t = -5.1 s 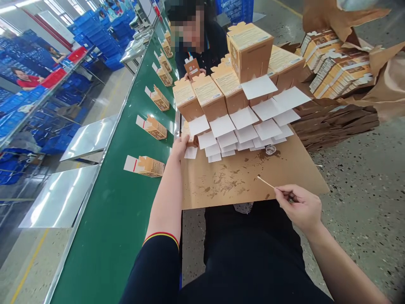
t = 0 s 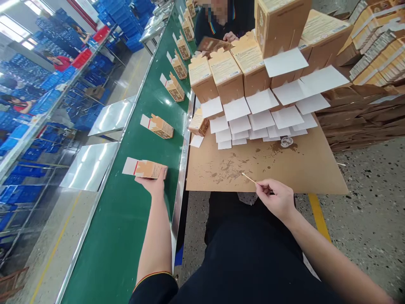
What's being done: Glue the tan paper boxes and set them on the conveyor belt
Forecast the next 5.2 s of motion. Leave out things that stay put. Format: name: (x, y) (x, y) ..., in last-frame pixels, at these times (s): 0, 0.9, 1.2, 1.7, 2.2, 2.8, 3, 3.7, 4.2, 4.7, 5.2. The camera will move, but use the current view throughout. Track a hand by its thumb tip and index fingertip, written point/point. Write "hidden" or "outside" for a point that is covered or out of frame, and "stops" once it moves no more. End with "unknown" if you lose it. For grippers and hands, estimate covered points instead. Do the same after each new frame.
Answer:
thin wooden glue stick: (250, 178) (295, 154) (294, 145) (255, 168) (241, 179) (253, 181) (256, 178) (268, 169) (301, 153) (292, 144) (236, 184)
tan paper box: (150, 170) (165, 106) stops
tan paper box: (199, 123) (199, 126) (186, 148) (207, 158) (208, 160) (207, 167) (198, 165) (153, 158) stops
tan paper box: hidden hidden hidden hidden (201, 122) (201, 122) (201, 122) (201, 122) (189, 149) (205, 160) (208, 158)
left hand: (167, 166)/(144, 168) (197, 131)/(191, 130) (190, 150)/(185, 144) (216, 164)/(206, 155) (218, 166)/(205, 158) (222, 175)/(201, 168) unknown
right hand: (258, 183)/(257, 190) (299, 160)/(300, 164) (293, 146)/(299, 153) (263, 173)/(261, 177) (247, 183)/(246, 188) (260, 185)/(258, 191) (263, 183)/(261, 189) (274, 175)/(273, 181) (304, 158)/(306, 163) (291, 145)/(299, 151) (243, 187)/(243, 194)

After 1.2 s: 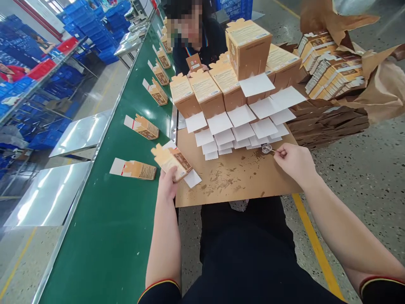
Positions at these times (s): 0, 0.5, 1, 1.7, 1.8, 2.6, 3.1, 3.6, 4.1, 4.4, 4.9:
thin wooden glue stick: (273, 150) (243, 176) (231, 187) (243, 188) (245, 184) (254, 175) (280, 157) (272, 150) (227, 192) (228, 190) (240, 186)
tan paper box: (173, 162) (196, 171) (197, 172) (196, 180) (187, 180) (137, 178) stops
tan paper box: hidden hidden (187, 135) (187, 135) (187, 135) (187, 135) (176, 164) (194, 173) (196, 171) (196, 171) (207, 180)
left hand: (177, 164)/(172, 158) (205, 175)/(195, 166) (207, 177)/(193, 170) (212, 185)/(190, 180) unknown
right hand: (273, 151)/(278, 157) (250, 179)/(249, 183) (237, 190)/(237, 196) (249, 192)/(248, 197) (251, 189)/(251, 195) (260, 180)/(260, 186) (283, 162)/(285, 166) (271, 151)/(278, 156) (234, 195)/(235, 202) (234, 192)/(235, 199) (246, 190)/(246, 195)

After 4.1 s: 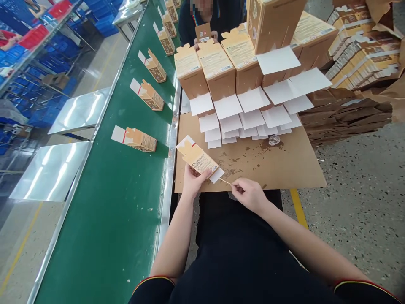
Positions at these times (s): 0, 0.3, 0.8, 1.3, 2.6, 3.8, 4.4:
thin wooden glue stick: (227, 182) (228, 180) (241, 177) (248, 170) (281, 143) (237, 174) (250, 171)
tan paper box: (198, 158) (198, 159) (210, 169) (132, 171) (149, 83) stops
tan paper box: hidden hidden hidden (189, 119) (180, 163) (203, 168) (149, 172)
left hand: (211, 170)/(198, 160) (212, 171)/(199, 161) (218, 178)/(201, 170) (156, 168)/(130, 171) (186, 169)/(183, 158) (216, 177)/(198, 167) (172, 169)/(144, 172)
right hand: (234, 185)/(234, 192) (234, 182)/(235, 189) (247, 181)/(246, 186) (255, 175)/(253, 180) (277, 143)/(284, 151) (243, 179)/(243, 184) (255, 176)/(254, 180)

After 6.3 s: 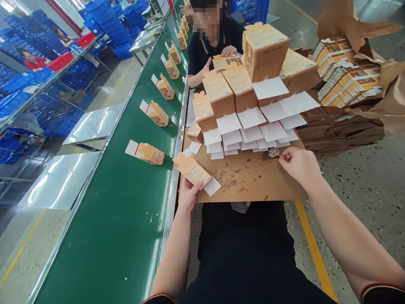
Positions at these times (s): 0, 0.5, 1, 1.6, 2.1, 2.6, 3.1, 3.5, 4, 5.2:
thin wooden glue stick: (278, 155) (222, 195) (238, 186) (242, 187) (255, 178) (260, 176) (254, 182) (228, 192) (235, 183) (259, 180)
tan paper box: (192, 170) (196, 169) (198, 174) (201, 180) (135, 167) stops
tan paper box: (195, 132) (195, 132) (195, 132) (195, 132) (195, 132) (195, 131) (185, 177) (195, 171) (201, 173) (144, 169)
right hand: (278, 155)/(284, 161) (228, 198)/(229, 206) (244, 191)/(243, 196) (249, 192)/(248, 198) (262, 183)/(261, 188) (267, 181)/(266, 185) (262, 189)/(260, 193) (232, 194)/(232, 201) (241, 188)/(240, 194) (264, 184)/(265, 188)

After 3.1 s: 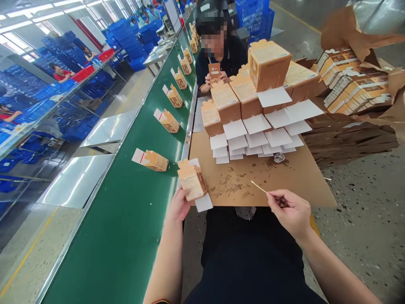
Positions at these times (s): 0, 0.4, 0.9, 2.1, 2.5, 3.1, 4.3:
thin wooden glue stick: (260, 187) (233, 196) (240, 188) (265, 185) (281, 177) (285, 160) (251, 198)
tan paper box: (192, 180) (202, 174) (208, 176) (154, 171) stops
tan paper box: hidden hidden (202, 135) (202, 135) (200, 135) (205, 175) (212, 186)
left hand: (192, 186)/(190, 177) (209, 182)/(201, 176) (218, 187)/(203, 178) (173, 170)/(165, 170) (201, 138)/(199, 140) (215, 184)/(206, 176) (223, 194)/(206, 186)
right hand: (268, 194)/(266, 199) (238, 199)/(238, 206) (246, 193)/(245, 199) (270, 190)/(271, 194) (285, 182)/(285, 186) (285, 161)/(293, 168) (259, 203)/(257, 208)

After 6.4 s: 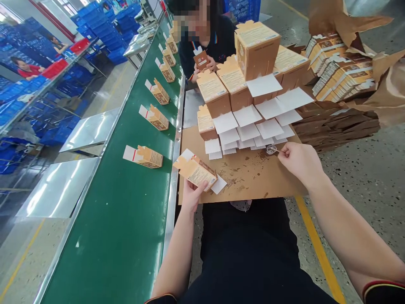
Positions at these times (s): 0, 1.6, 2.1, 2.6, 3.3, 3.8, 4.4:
thin wooden glue stick: (277, 151) (241, 188) (256, 176) (282, 162) (271, 155) (228, 194) (248, 185)
tan paper box: (197, 171) (206, 177) (145, 174) (146, 160) stops
tan paper box: hidden (195, 132) (195, 132) (194, 131) (197, 169) (201, 168) (211, 179)
left hand: (207, 181)/(196, 169) (212, 186)/(192, 180) (156, 184)/(132, 188) (197, 133)/(194, 136) (206, 178)/(199, 171) (212, 178)/(200, 172) (222, 190)/(206, 183)
right hand: (273, 149)/(282, 157) (248, 192)/(248, 198) (263, 181)/(262, 186) (285, 168)/(286, 172) (272, 162)/(273, 166) (235, 196)/(236, 203) (254, 190)/(253, 195)

